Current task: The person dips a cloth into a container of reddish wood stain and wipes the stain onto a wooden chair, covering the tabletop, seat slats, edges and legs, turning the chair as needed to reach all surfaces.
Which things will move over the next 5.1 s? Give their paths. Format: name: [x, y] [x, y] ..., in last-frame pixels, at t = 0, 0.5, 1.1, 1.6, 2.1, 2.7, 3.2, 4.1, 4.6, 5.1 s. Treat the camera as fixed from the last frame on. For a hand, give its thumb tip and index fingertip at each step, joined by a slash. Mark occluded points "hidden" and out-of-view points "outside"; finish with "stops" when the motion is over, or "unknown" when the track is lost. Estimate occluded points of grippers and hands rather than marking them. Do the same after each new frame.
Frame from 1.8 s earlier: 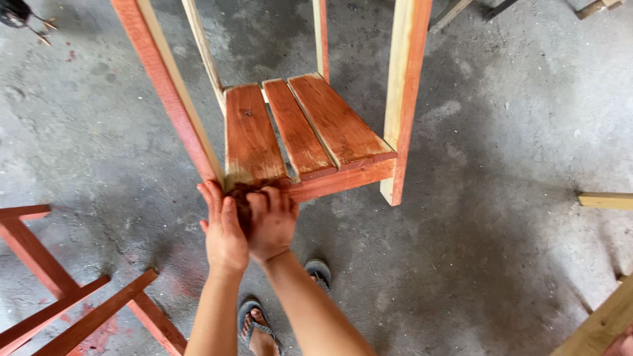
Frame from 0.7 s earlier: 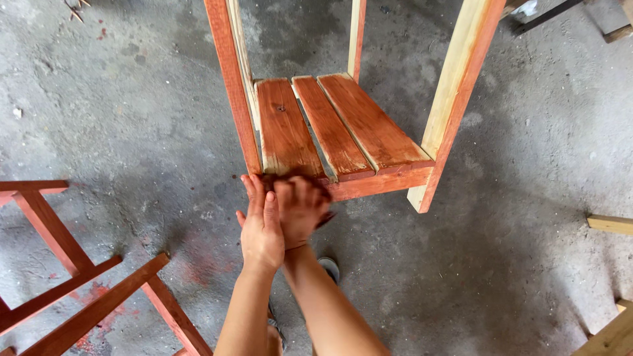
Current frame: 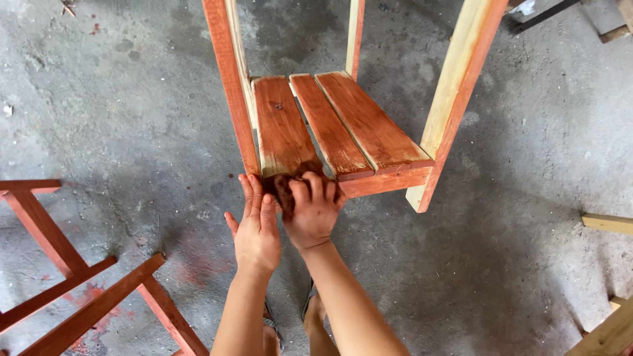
brown staining cloth: [292, 186] [355, 181] [356, 183] [390, 191] [399, 211] [337, 186] [328, 189] [285, 203] [402, 183] [275, 159]
left hand: [267, 199]/[251, 175] [276, 195]/[251, 174] [280, 196]/[250, 174] [340, 192]/[312, 179] [394, 179]/[375, 191] [275, 171]/[225, 166] [278, 172]/[230, 165] [246, 185]/[227, 170] [238, 179]/[216, 165] [240, 139]/[214, 115]
right hand: [288, 194]/[298, 185] [351, 182]/[372, 177] [338, 180]/[362, 174] [387, 176]/[401, 167] [404, 193]/[378, 181] [329, 193]/[343, 183] [309, 201]/[317, 179] [272, 217]/[279, 200] [383, 179]/[415, 161] [260, 150]/[264, 133]

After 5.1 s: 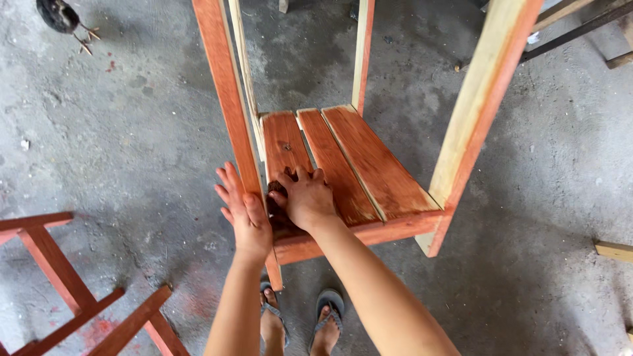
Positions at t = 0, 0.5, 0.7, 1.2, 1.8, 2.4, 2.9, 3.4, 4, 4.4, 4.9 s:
brown staining cloth: [283, 200] [296, 218] [296, 195] [297, 209] [297, 197] [301, 211] [301, 205] [299, 182] [316, 219] [321, 172] [327, 178]
wooden table with slatted shelf: [331, 166] [325, 163] [326, 166] [322, 163] [318, 163] [317, 164] [315, 167] [316, 167] [316, 164] [322, 168] [325, 167]
left hand: [250, 191]/[225, 162] [256, 199]/[235, 166] [258, 202]/[240, 170] [257, 196]/[240, 167] [255, 200]/[242, 167] [253, 202]/[242, 167] [255, 204]/[244, 171] [255, 210]/[242, 175] [254, 204]/[239, 173] [253, 204]/[236, 175] [314, 225]/[298, 192]
right hand: [268, 193]/[272, 173] [287, 230]/[293, 208] [272, 191]/[280, 165] [283, 215]/[285, 194] [273, 209]/[280, 193] [283, 224]/[283, 207] [277, 222]/[281, 207] [270, 199]/[276, 177] [312, 242]/[313, 215] [316, 191]/[320, 166] [319, 192]/[316, 170]

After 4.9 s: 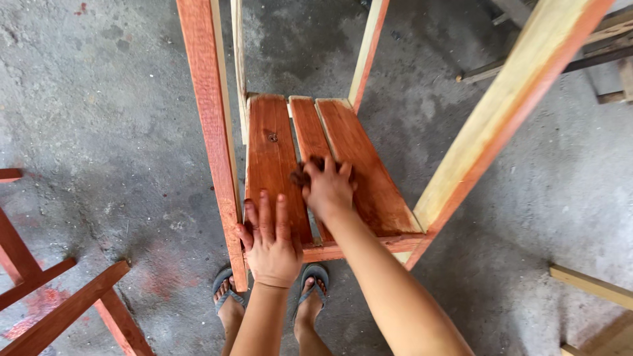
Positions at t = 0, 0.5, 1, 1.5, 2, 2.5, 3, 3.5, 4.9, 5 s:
brown staining cloth: [315, 176] [319, 218] [351, 189] [352, 187] [345, 154] [367, 217] [375, 218] [372, 224] [394, 197] [401, 193]
left hand: [294, 226]/[282, 191] [293, 219]/[277, 181] [294, 222]/[274, 185] [314, 223]/[305, 186] [312, 228]/[310, 188] [312, 224]/[310, 185] [314, 226]/[309, 186] [313, 221]/[306, 183] [354, 212]/[331, 187] [375, 208]/[362, 187]
right hand: [304, 190]/[303, 166] [318, 242]/[320, 209] [346, 208]/[348, 184] [348, 210]/[351, 188] [335, 166]/[338, 149] [359, 237]/[362, 212] [373, 236]/[377, 210] [367, 240]/[373, 214] [389, 203]/[400, 188] [406, 195]/[409, 181]

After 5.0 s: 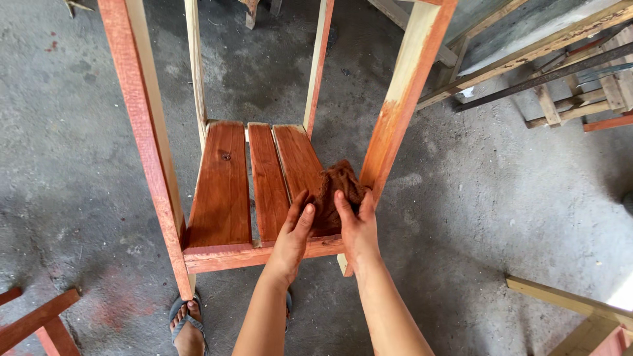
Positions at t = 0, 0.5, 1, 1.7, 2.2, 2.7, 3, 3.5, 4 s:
brown staining cloth: [336, 193] [308, 184] [334, 197] [336, 168] [363, 85] [360, 92] [357, 75] [356, 68] [339, 166]
left hand: [311, 205]/[306, 191] [336, 206]/[325, 203] [357, 218]/[358, 225] [346, 165]/[356, 168] [376, 97]/[365, 104] [381, 109]/[381, 104] [378, 79]/[384, 83] [388, 56]/[379, 70] [363, 170]/[350, 181]
right hand: [338, 193]/[344, 184] [429, 206]/[413, 200] [407, 203]/[361, 189] [410, 172]/[360, 163] [479, 75]/[418, 56] [478, 105]/[420, 90] [481, 100]/[419, 88] [484, 103]/[421, 87] [454, 157]/[400, 140]

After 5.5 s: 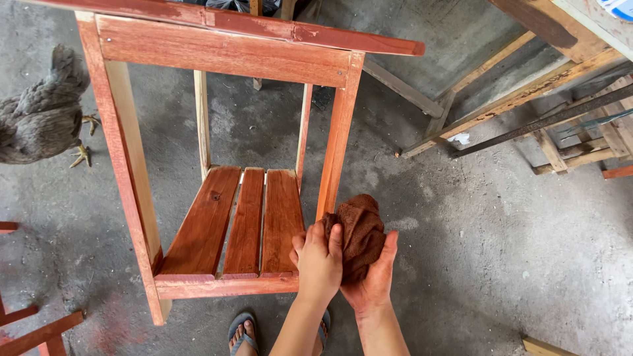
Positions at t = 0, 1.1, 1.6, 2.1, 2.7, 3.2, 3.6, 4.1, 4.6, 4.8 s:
brown staining cloth: [356, 235] [331, 241] [363, 201] [384, 96] [305, 97] [275, 97] [371, 106] [396, 101] [415, 102] [363, 111]
left hand: [339, 230]/[326, 222] [240, 213]/[251, 207] [221, 217]/[234, 210] [159, 169]/[162, 156] [93, 170]/[98, 158] [150, 126]/[109, 74] [190, 120]/[140, 64] [172, 131]/[141, 68] stops
right hand: [389, 234]/[347, 218] [312, 252]/[334, 236] [388, 197]/[376, 194] [415, 75]/[390, 53] [336, 82]/[325, 65] [318, 88]/[298, 70] [407, 113]/[390, 87] [434, 89]/[420, 72] [457, 83]/[445, 69] [400, 103]/[389, 92]

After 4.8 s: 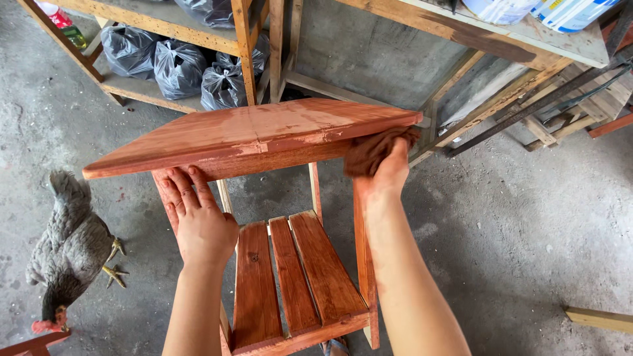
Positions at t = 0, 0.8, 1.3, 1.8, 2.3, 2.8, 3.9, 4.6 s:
brown staining cloth: [378, 150] [373, 189] [378, 153] [226, 175] [324, 166] [321, 183] [323, 158] [254, 172]
left hand: [223, 212]/[186, 167] [221, 215]/[184, 170] [199, 216]/[159, 180] [154, 200]/[187, 196] [170, 199]/[190, 206] [148, 191]/[163, 182] [118, 195]/[181, 176] [114, 202]/[189, 178]
right hand: [409, 138]/[396, 129] [358, 196]/[369, 192] [343, 156]/[355, 146] [205, 202]/[205, 176] [301, 170]/[309, 169] [325, 171]/[331, 163] [348, 148]/[341, 141] [278, 162]/[277, 145]

